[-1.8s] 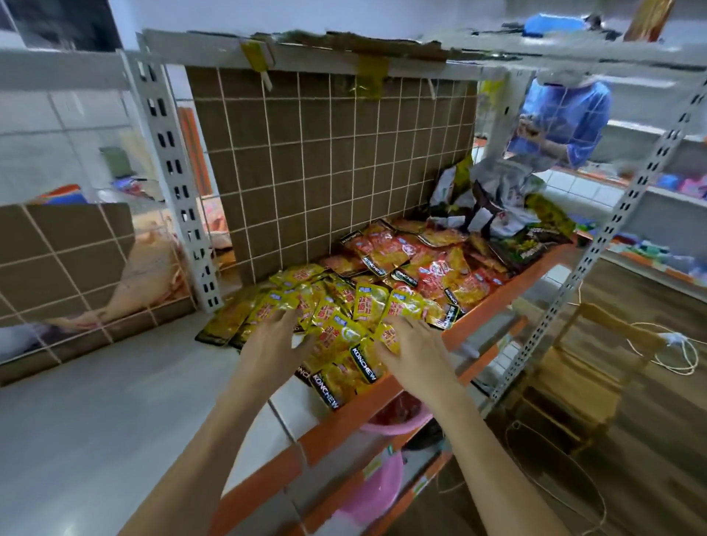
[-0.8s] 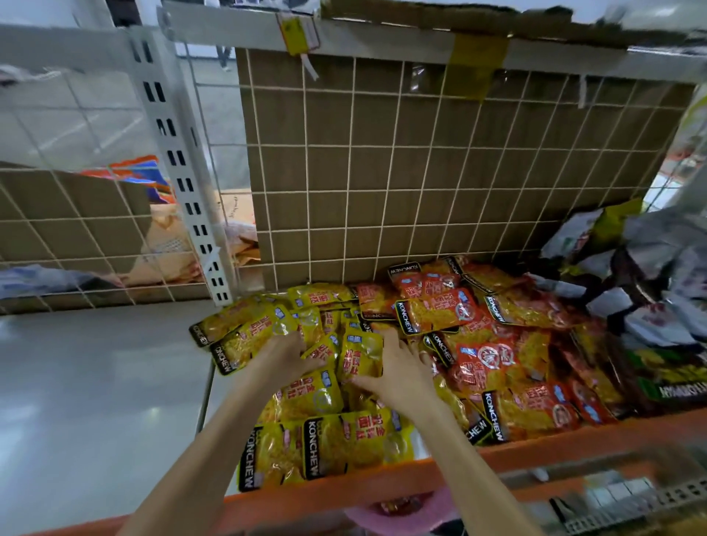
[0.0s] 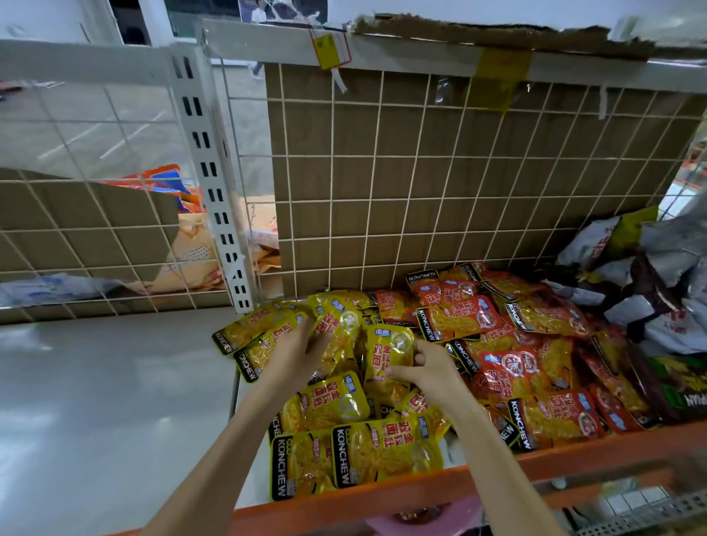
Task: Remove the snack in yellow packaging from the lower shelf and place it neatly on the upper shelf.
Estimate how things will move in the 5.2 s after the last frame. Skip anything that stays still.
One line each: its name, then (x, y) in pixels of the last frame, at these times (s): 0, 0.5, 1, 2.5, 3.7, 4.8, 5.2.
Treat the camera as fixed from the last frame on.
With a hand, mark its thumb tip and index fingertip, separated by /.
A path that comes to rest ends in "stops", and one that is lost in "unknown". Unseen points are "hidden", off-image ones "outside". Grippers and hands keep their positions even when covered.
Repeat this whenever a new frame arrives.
yellow KONCHEW snack packet: (336, 336) (296, 334) (269, 375) hidden outside outside outside
yellow KONCHEW snack packet: (388, 360) (381, 337) (355, 370) outside outside outside outside
left hand: (330, 330)/(318, 339) (295, 319)/(297, 330) (261, 363)/(268, 361) unknown
right hand: (372, 372)/(387, 346) (379, 333)/(383, 323) (351, 362)/(353, 348) outside outside outside outside

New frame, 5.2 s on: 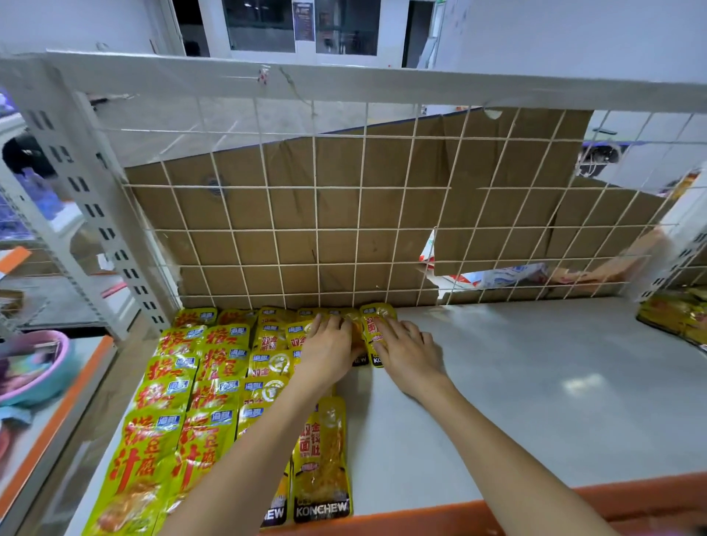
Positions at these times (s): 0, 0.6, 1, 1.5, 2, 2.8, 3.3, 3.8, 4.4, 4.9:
left hand: (363, 342)/(348, 312) (398, 386)/(389, 365) outside/(583, 523) outside outside outside outside outside outside outside
right hand: (375, 337)/(376, 314) (459, 402)/(464, 365) outside outside outside outside outside outside outside outside

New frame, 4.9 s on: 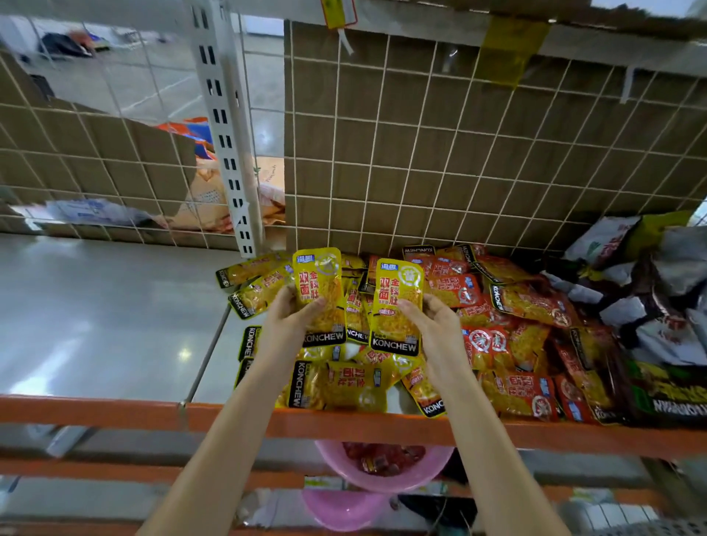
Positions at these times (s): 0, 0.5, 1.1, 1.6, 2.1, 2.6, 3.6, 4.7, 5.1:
yellow KONCHEW snack packet: (319, 296) (259, 355) outside hidden outside outside outside outside outside
yellow KONCHEW snack packet: (397, 307) (329, 335) outside outside outside outside outside stops
left hand: (325, 297)/(317, 294) (262, 360)/(255, 347) outside unknown
right hand: (396, 303)/(400, 296) (332, 333)/(328, 323) outside outside outside outside outside outside outside

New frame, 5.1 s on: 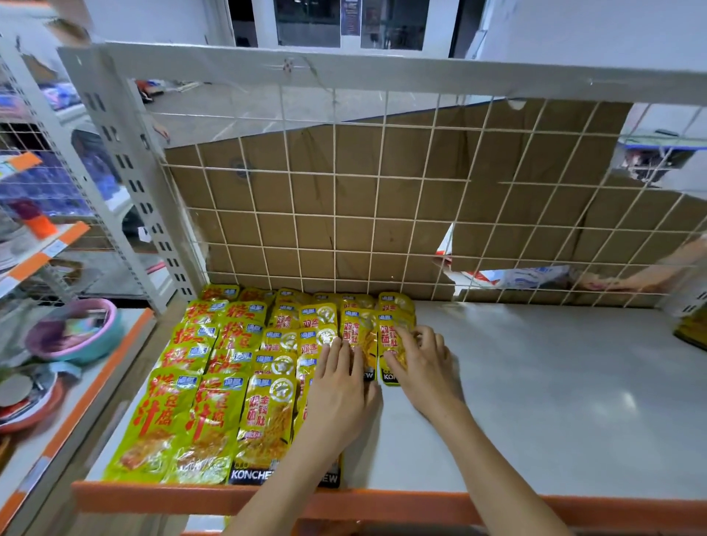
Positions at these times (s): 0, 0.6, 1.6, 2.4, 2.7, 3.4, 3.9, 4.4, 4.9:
left hand: (372, 388)/(353, 370) (370, 384)/(349, 371) outside outside outside outside outside outside outside
right hand: (388, 352)/(397, 328) (387, 351)/(398, 329) outside outside outside outside outside outside outside

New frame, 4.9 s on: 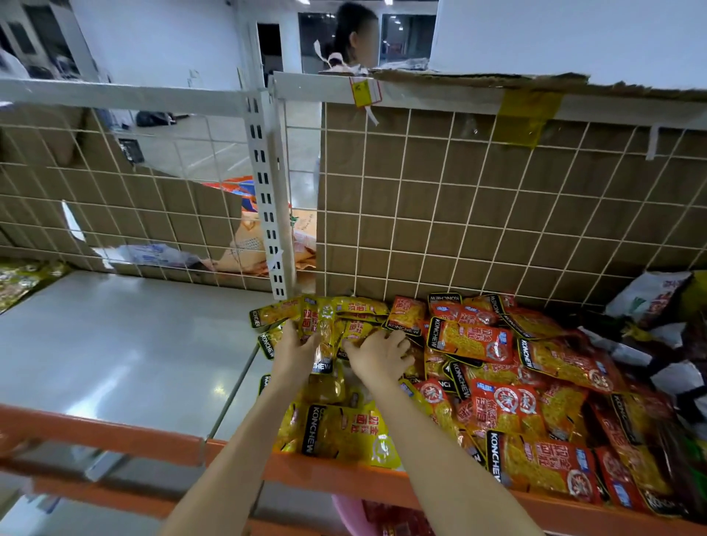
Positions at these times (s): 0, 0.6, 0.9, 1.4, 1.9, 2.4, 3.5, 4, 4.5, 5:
yellow KONCHEW snack packet: (318, 335) (302, 339) (303, 338) (264, 391) outside outside outside outside outside outside
yellow KONCHEW snack packet: (356, 337) (351, 335) (367, 337) (347, 364) (106, 468) outside outside outside outside outside
left hand: (319, 330)/(311, 334) (302, 334)/(296, 332) (301, 334)/(300, 329) (268, 392)/(264, 385) outside outside outside outside outside outside
right hand: (345, 338)/(380, 338) (345, 343)/(364, 336) (360, 335)/(361, 340) (342, 362)/(341, 363) (100, 472)/(96, 473) outside outside outside outside outside/(18, 285)

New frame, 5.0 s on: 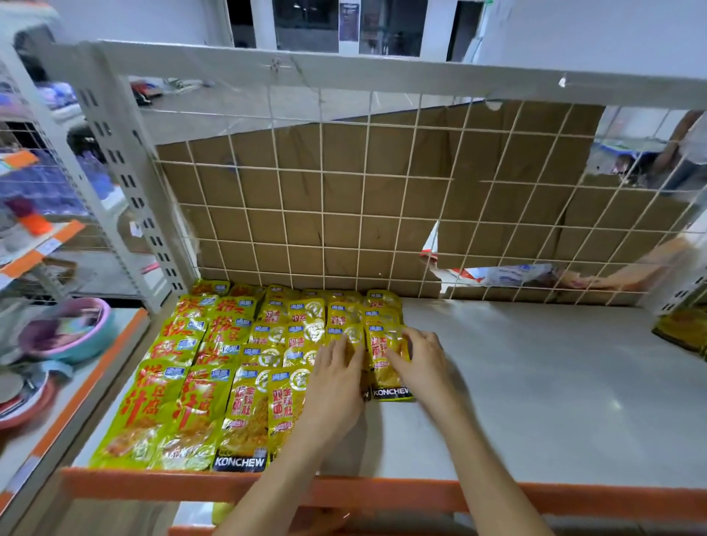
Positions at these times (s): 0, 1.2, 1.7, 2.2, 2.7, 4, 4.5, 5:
left hand: (355, 378)/(361, 330) (367, 368)/(359, 332) (359, 378)/(347, 357) (358, 395)/(352, 381) (360, 378)/(354, 357) outside outside outside
right hand: (388, 347)/(402, 326) (370, 347)/(371, 314) (372, 343)/(375, 314) (376, 381)/(376, 362) (379, 366)/(382, 340) outside outside outside

